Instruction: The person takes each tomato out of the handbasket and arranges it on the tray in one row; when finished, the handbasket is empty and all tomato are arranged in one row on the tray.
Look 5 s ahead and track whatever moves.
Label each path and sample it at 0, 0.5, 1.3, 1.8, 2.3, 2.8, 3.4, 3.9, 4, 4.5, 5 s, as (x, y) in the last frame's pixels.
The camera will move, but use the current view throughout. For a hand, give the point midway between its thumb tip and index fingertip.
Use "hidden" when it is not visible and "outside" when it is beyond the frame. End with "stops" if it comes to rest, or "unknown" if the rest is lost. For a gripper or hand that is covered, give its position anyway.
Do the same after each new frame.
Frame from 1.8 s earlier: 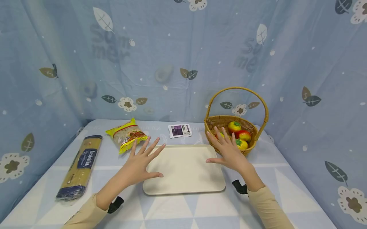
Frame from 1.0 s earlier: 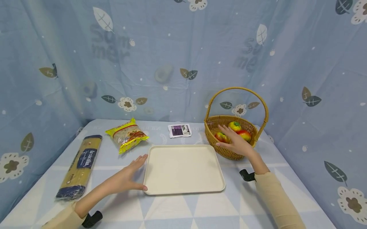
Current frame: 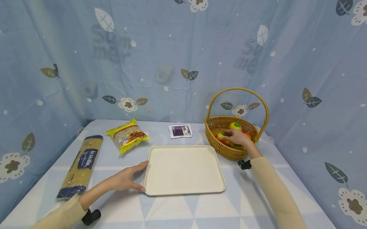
yellow-red tomato: (222, 138) (222, 138) (224, 135) (227, 132) (223, 133) (209, 139) (192, 144) (181, 146) (179, 147) (170, 153) (161, 159)
right hand: (220, 134) (220, 136) (222, 133) (226, 130) (222, 131) (208, 138) (190, 142) (179, 144) (177, 146) (167, 152) (159, 157)

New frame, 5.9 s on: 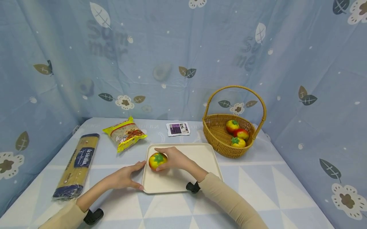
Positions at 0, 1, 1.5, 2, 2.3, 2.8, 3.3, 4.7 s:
right hand: (153, 160) (154, 159) (158, 157) (166, 156) (173, 155) (186, 147) (202, 139) (232, 133)

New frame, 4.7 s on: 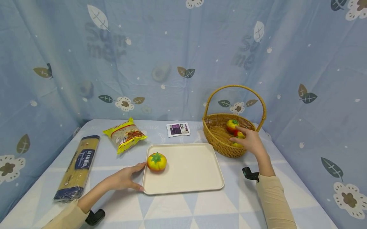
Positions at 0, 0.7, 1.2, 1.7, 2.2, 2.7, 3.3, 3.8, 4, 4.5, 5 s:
yellow-red tomato: (237, 143) (237, 143) (237, 141) (236, 140) (235, 135) (229, 132) (219, 132) (208, 138) (204, 139) (194, 142) (186, 146)
right hand: (232, 133) (235, 140) (235, 141) (234, 139) (234, 132) (227, 130) (217, 132) (207, 137) (203, 138) (192, 140) (184, 145)

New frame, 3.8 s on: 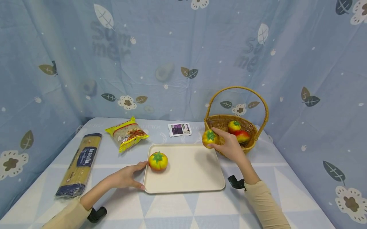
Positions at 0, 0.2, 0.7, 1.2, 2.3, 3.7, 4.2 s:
yellow-red tomato: (210, 139) (206, 140) (196, 142) (188, 147) (178, 161) hidden (177, 161)
right hand: (209, 138) (204, 139) (194, 141) (185, 146) (175, 158) unknown

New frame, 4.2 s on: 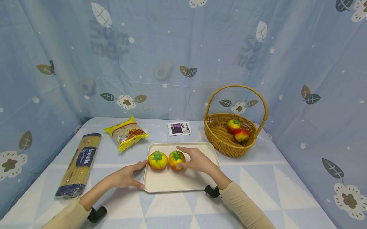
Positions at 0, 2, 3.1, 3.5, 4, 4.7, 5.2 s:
right hand: (175, 157) (209, 134) (227, 120) (229, 116) (234, 115) (234, 122) (233, 123)

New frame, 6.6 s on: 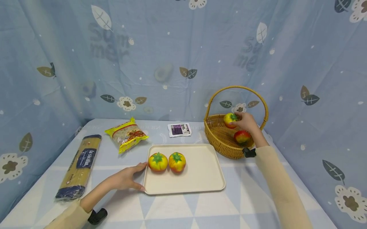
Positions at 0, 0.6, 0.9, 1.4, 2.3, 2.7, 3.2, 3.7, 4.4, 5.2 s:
yellow-red tomato: (231, 120) (230, 123) (230, 126) (225, 131) (205, 145) (200, 150) (196, 160) stops
right hand: (231, 118) (231, 122) (231, 124) (226, 131) (206, 144) (200, 150) (196, 158) (194, 160) (194, 159) (199, 153)

